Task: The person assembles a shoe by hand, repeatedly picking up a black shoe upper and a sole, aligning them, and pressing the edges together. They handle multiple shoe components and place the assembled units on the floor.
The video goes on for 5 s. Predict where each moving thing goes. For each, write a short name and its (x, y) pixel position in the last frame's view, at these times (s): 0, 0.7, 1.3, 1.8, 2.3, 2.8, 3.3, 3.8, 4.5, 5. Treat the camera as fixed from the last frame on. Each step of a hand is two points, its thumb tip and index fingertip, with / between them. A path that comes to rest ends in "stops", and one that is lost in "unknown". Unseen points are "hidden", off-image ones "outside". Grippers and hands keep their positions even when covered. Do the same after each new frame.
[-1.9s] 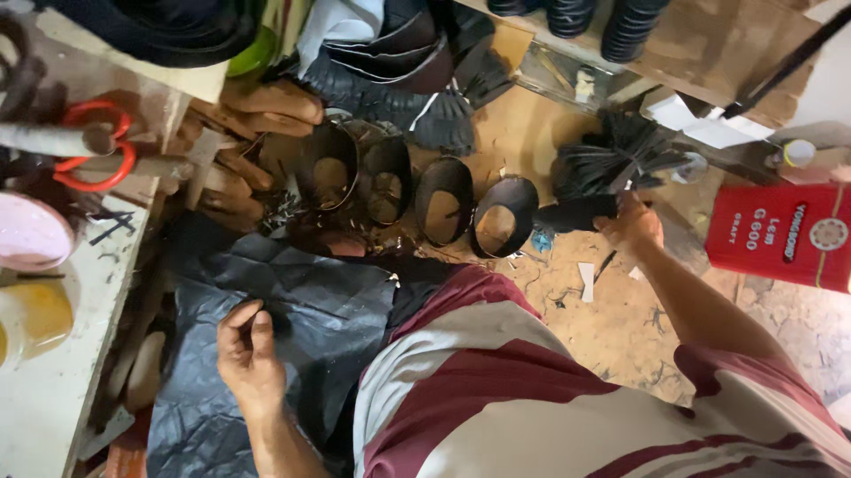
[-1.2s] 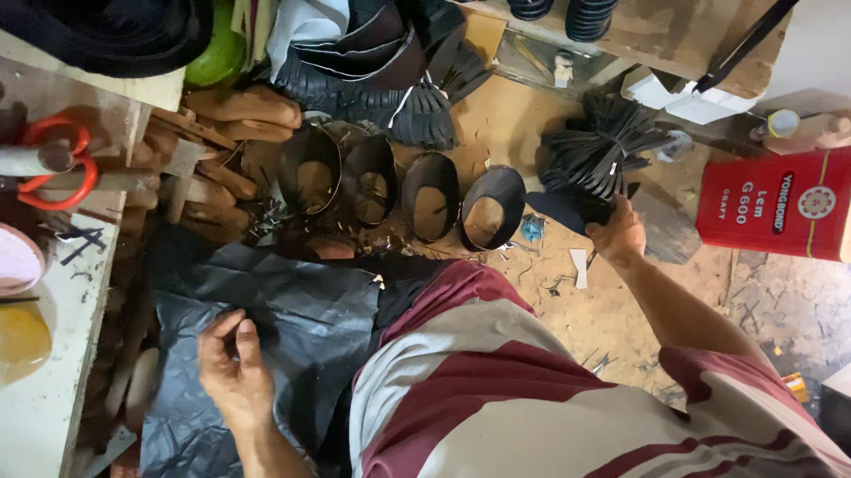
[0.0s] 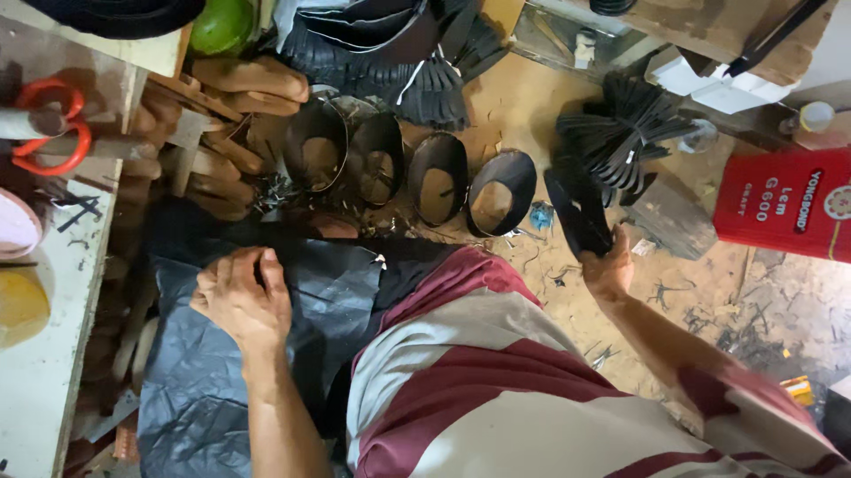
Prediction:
black shoe upper: (580, 210) (558, 221) (556, 231) (541, 239) (541, 239) (541, 239) (541, 239) (567, 208) (553, 210) (539, 213)
left hand: (270, 251)/(263, 252) (273, 255)/(265, 255) (269, 253)/(264, 253) (270, 250)/(266, 252) (286, 229)/(285, 240) (301, 218)/(300, 229) (297, 232)/(297, 236) (296, 221)/(296, 228) (224, 232)/(215, 222) (101, 436)/(87, 436)
right hand: (579, 244)/(620, 209) (565, 252)/(614, 227) (556, 255)/(609, 234) (597, 185)/(668, 166) (670, 158)/(653, 175) (677, 158)/(648, 155) (593, 182)/(632, 178) (607, 184)/(649, 171) (275, 147)/(257, 120) (245, 351)/(213, 359)

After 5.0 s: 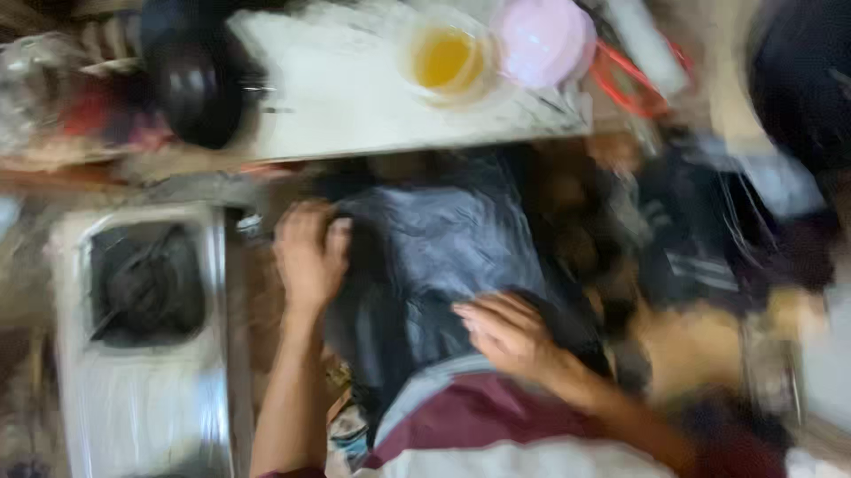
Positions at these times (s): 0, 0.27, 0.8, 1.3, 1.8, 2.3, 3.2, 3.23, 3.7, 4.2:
black shoe upper: (197, 82) (197, 82) (197, 82) (197, 82) (197, 82) (197, 82) (280, 217) (291, 236) (357, 265) (371, 268)
left hand: (341, 227)/(331, 213) (343, 252)/(319, 232) (365, 256)/(339, 233) (360, 256)/(337, 234) (363, 243)/(349, 216) (248, 160)/(188, 122) (278, 190)/(271, 176) (291, 193)/(284, 182) (351, 212)/(351, 205) (363, 202)/(362, 193)
right hand: (475, 318)/(465, 302) (436, 362)/(426, 331) (439, 367)/(425, 346) (437, 369)/(423, 347) (467, 352)/(455, 327) (475, 241)/(467, 215) (413, 204)/(401, 176) (406, 199)/(393, 169) (383, 187)/(374, 153) (399, 185)/(387, 149)

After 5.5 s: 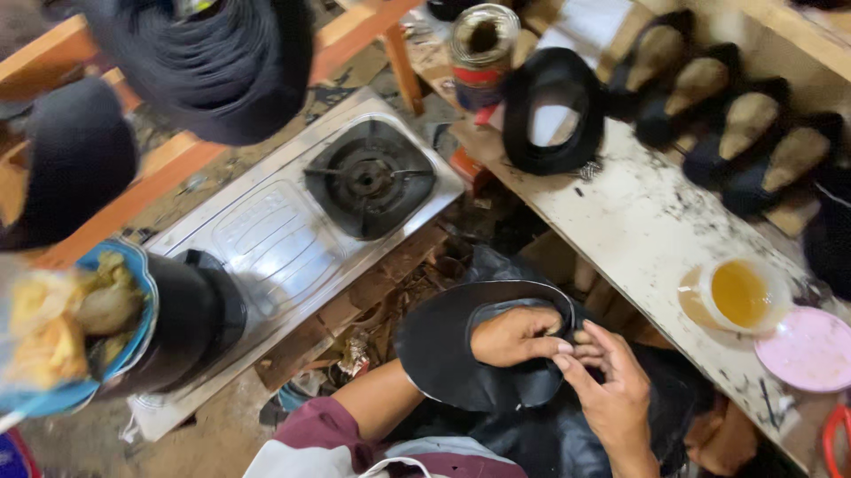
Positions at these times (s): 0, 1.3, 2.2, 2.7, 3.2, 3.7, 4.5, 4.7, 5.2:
black shoe upper: (481, 345) (565, 354) (502, 322) (537, 295) (558, 337) (545, 342) (498, 336) (509, 362) (584, 419)
left hand: (565, 352)/(544, 345) (536, 351)/(549, 320) (544, 357)/(572, 331) (564, 357)/(596, 331) (568, 374)/(608, 346) (559, 370)/(603, 341) (549, 347)/(576, 310) (562, 361)/(593, 326) (576, 370)/(610, 343)
right hand: (569, 357)/(588, 326) (579, 322)/(598, 303) (689, 359)/(730, 333) (644, 409)/(632, 366) (627, 420)/(593, 381) (634, 423)/(607, 380) (691, 377)/(707, 378) (626, 418)/(622, 383) (602, 423)/(597, 387)

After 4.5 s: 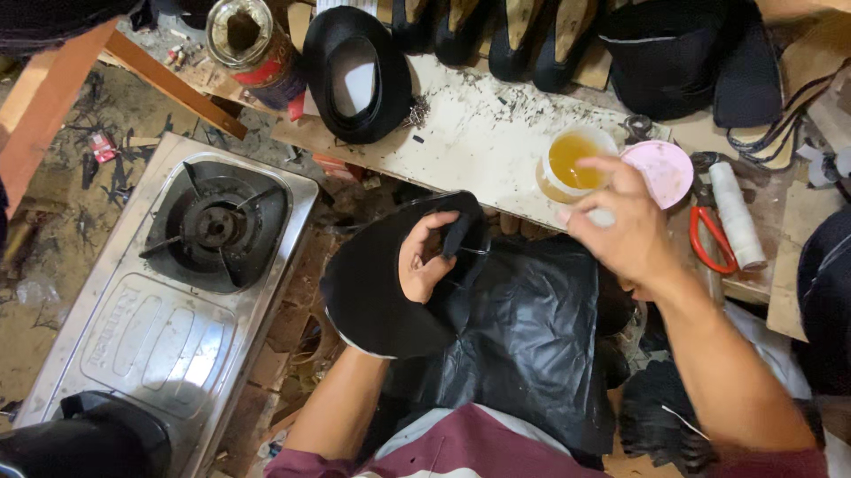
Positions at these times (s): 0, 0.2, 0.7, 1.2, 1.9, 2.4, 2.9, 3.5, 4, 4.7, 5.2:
black shoe upper: (396, 279) (413, 295) (491, 304) (466, 297) (423, 238) (454, 344) (467, 336) (422, 277) (473, 306) (470, 332) (431, 315)
left hand: (449, 262)/(455, 218) (464, 268)/(473, 223) (474, 268)/(487, 230) (473, 262)/(485, 227) (469, 249)/(457, 216) (479, 267)/(457, 244) (471, 276)/(474, 265) (480, 268)/(493, 260) (498, 288)/(510, 247) (493, 268)/(499, 267) (479, 251)/(486, 243)
right hand: (559, 221)/(571, 214) (527, 283)/(509, 257) (519, 298)/(500, 272) (527, 303)/(500, 279) (498, 285)/(513, 233) (493, 280)/(510, 233) (556, 203)/(583, 169) (543, 278)/(537, 252) (544, 267)/(525, 249) (552, 290)/(522, 279) (574, 220)/(580, 191)

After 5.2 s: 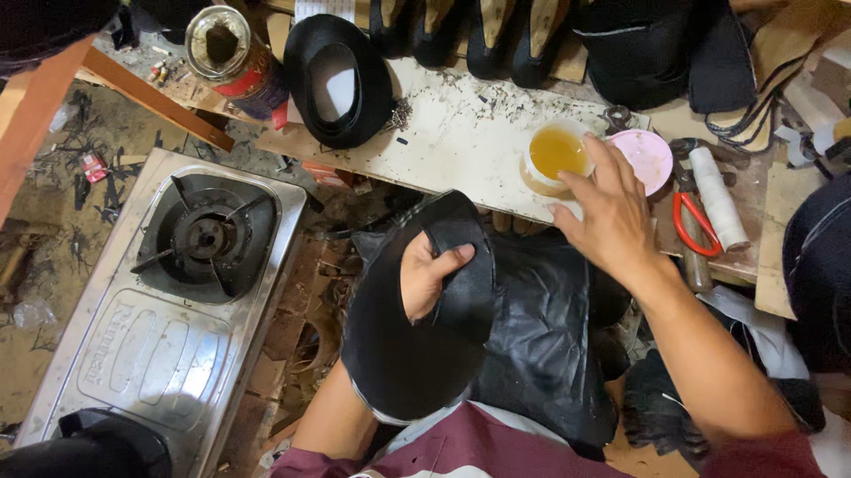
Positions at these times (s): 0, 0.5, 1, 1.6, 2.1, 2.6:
black shoe upper: (420, 311) (428, 342) (435, 327) (430, 324) (445, 323) (455, 293)
left hand: (465, 244)/(472, 236) (462, 242)/(472, 238) (431, 216)/(443, 218) (447, 224)/(454, 220) (452, 220)/(458, 210) (455, 223)/(464, 216)
right hand: (558, 209)/(562, 180) (508, 270)/(485, 246) (539, 226)/(525, 204) (548, 195)/(568, 150) (513, 268)/(492, 242) (499, 275)/(495, 234)

